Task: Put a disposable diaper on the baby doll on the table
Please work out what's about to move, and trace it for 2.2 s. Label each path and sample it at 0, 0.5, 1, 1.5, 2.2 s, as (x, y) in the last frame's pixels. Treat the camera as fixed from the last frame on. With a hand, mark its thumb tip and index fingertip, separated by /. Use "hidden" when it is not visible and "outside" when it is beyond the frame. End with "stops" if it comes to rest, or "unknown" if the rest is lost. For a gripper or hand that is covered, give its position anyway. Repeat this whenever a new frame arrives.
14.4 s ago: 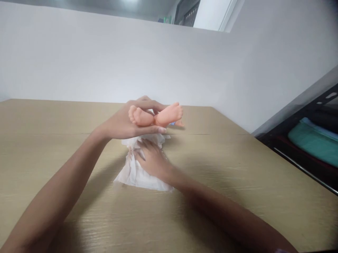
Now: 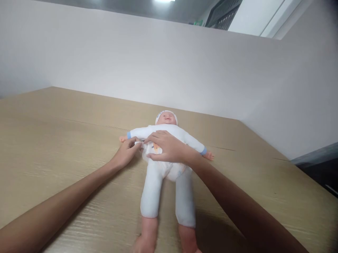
left hand: (142, 142)/(140, 150) (150, 142)/(147, 149) (152, 139)/(150, 146) (151, 142)/(147, 148) (160, 141)/(156, 148)
right hand: (148, 155)/(143, 146) (148, 155)/(143, 131) (149, 155)/(143, 129) (147, 155)/(142, 129) (151, 156)/(146, 123)

